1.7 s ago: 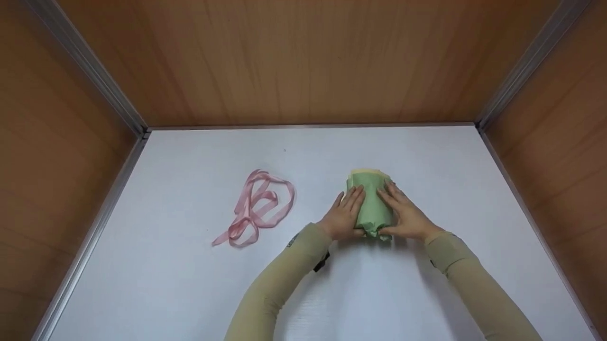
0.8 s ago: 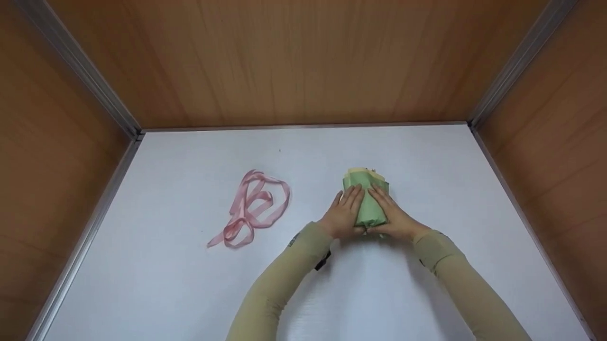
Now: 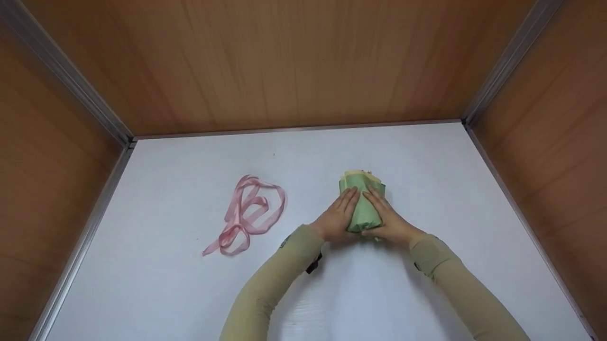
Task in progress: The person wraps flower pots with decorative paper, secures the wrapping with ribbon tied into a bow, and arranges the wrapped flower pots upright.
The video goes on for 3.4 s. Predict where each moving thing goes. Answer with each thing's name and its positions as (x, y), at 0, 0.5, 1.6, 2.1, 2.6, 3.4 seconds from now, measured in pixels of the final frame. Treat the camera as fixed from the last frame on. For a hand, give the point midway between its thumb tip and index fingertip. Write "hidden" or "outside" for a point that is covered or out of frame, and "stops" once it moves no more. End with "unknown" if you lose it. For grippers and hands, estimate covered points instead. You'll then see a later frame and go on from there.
flower pot wrapped in green and yellow paper: (362, 203) (361, 204) (349, 218) (345, 230) stops
left hand: (356, 214) (354, 214) (342, 231) (339, 244) (338, 246) (324, 243)
right hand: (358, 213) (355, 213) (344, 230) (341, 243) stops

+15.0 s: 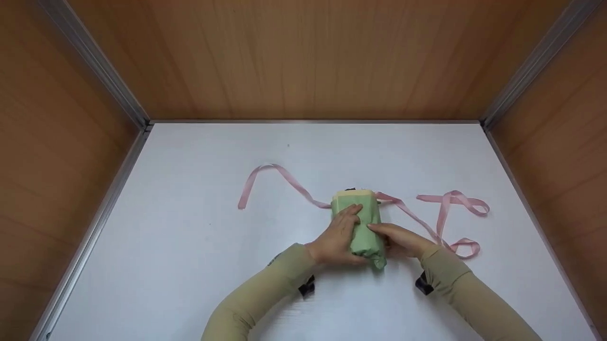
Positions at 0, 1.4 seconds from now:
left hand: (359, 243) (343, 231)

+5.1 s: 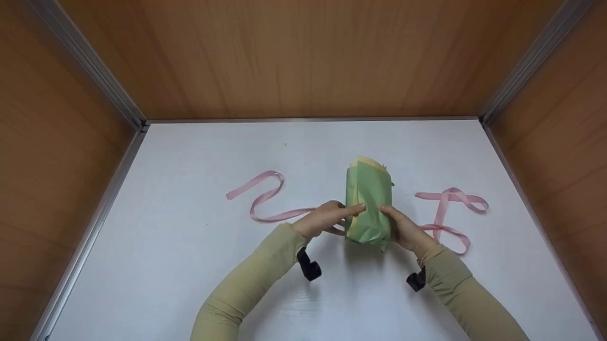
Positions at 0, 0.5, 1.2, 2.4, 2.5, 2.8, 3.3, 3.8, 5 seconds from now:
flower pot wrapped in green and yellow paper: (368, 203) (365, 203) (363, 204) (363, 204) (363, 204) (364, 204) (362, 204) (348, 212) (344, 215)
pink ribbon: (308, 210) (308, 210) (308, 210) (308, 210) (308, 210) (308, 210) (309, 215) (300, 218) (391, 227)
left hand: (356, 213) (348, 211) (346, 212) (345, 212) (345, 212) (341, 205) (345, 217) (332, 226) (328, 229)
right hand: (373, 207) (369, 205) (366, 205) (364, 206) (365, 207) (365, 206) (362, 203) (350, 209) (333, 221)

